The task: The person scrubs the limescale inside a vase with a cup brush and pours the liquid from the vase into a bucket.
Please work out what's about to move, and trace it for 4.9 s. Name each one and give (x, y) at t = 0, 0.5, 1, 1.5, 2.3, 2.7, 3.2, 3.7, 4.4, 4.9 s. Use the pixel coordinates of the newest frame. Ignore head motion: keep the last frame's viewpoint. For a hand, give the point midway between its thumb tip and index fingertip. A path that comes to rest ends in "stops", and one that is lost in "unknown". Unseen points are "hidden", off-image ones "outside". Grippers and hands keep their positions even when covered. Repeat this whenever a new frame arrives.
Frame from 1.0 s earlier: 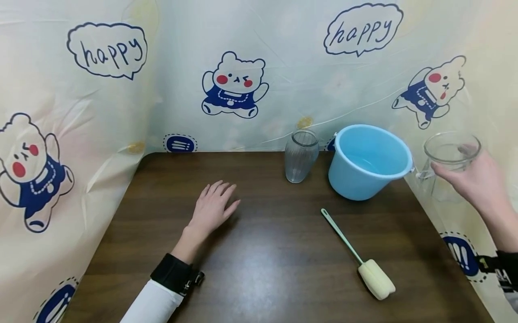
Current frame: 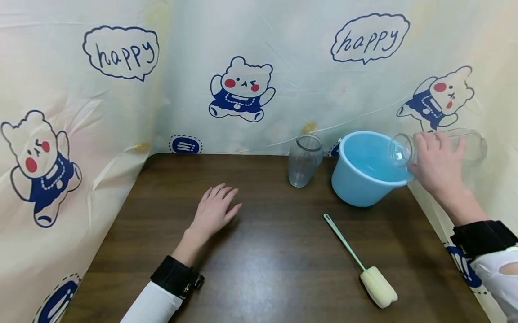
clear glass vase with white ribbon: (437, 148) (437, 149) (440, 152) (429, 172) (355, 195) (306, 187) (273, 173) (265, 164) (265, 161) (266, 159)
right hand: (408, 149) (407, 151) (418, 149) (416, 163) (344, 182) (297, 179) (266, 165) (258, 155) (259, 155) (276, 185)

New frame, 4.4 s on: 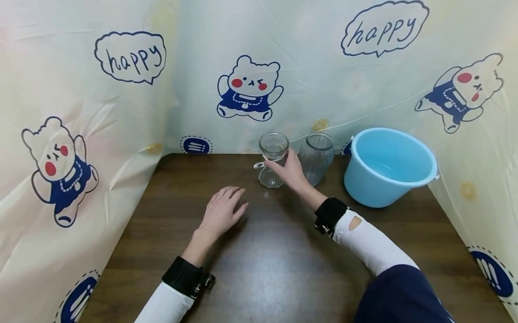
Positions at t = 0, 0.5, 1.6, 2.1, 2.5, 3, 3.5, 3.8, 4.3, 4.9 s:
gray ribbed glass vase: (316, 159) (316, 159) (316, 159) (316, 159) (316, 159) (318, 161) (317, 161) (316, 168) (298, 186) (288, 201)
left hand: (238, 198) (242, 199) (263, 196) (298, 167) (307, 151) (311, 149) (310, 149) (308, 157) (291, 175) (281, 192)
right hand: (268, 155) (285, 185) (318, 206) (325, 211) (330, 214) (329, 218) (331, 220) (332, 221) (327, 221) (319, 222)

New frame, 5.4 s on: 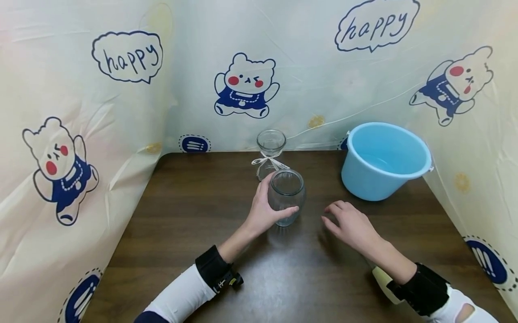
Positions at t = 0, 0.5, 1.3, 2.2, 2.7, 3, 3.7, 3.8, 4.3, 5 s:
sponge cup brush with green handle: (376, 269) (376, 269) (376, 269) (373, 262) (359, 232) (342, 200) (337, 118) (332, 121) (304, 156) (295, 184)
left hand: (279, 189) (279, 189) (265, 192) (229, 186) (230, 188) (231, 190) stops
right hand: (317, 217) (317, 218) (329, 208) (337, 224) (331, 197) (331, 176) (344, 94) (340, 96) (309, 137) (293, 168)

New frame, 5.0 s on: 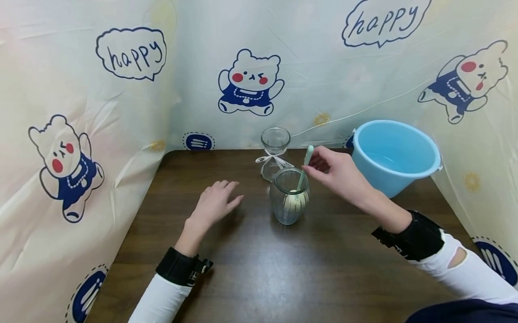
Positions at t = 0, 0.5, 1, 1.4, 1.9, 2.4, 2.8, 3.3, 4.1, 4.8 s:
sponge cup brush with green handle: (300, 183) (299, 187) (300, 188) (299, 189) (299, 189) (299, 189) (299, 189) (295, 188) (293, 177) (289, 181)
left hand: (233, 191) (232, 191) (232, 191) (237, 189) (255, 191) (267, 191) (275, 189) (282, 187) stops
right hand: (298, 167) (300, 178) (301, 180) (312, 183) (319, 187) (314, 184) (304, 172) (292, 173) (293, 158) (286, 159)

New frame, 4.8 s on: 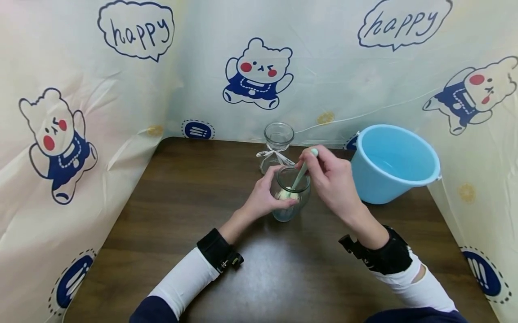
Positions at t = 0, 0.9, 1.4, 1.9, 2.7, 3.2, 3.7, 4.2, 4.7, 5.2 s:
sponge cup brush with green handle: (297, 180) (303, 172) (302, 174) (308, 176) (301, 182) (304, 180) (306, 174) (308, 168) (304, 169) (301, 172)
right hand: (296, 157) (301, 146) (297, 149) (305, 152) (297, 161) (300, 162) (304, 157) (307, 152) (302, 154) (299, 155)

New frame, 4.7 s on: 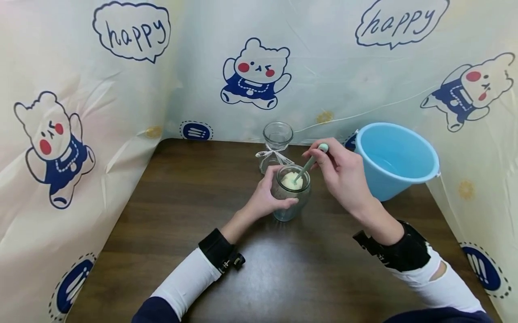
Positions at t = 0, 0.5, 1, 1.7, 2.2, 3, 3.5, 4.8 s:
sponge cup brush with green handle: (303, 170) (301, 172) (300, 172) (305, 168) (308, 169) (297, 184) (297, 181) (306, 176)
right hand: (301, 154) (298, 156) (299, 155) (310, 151) (315, 151) (298, 164) (297, 157) (298, 155)

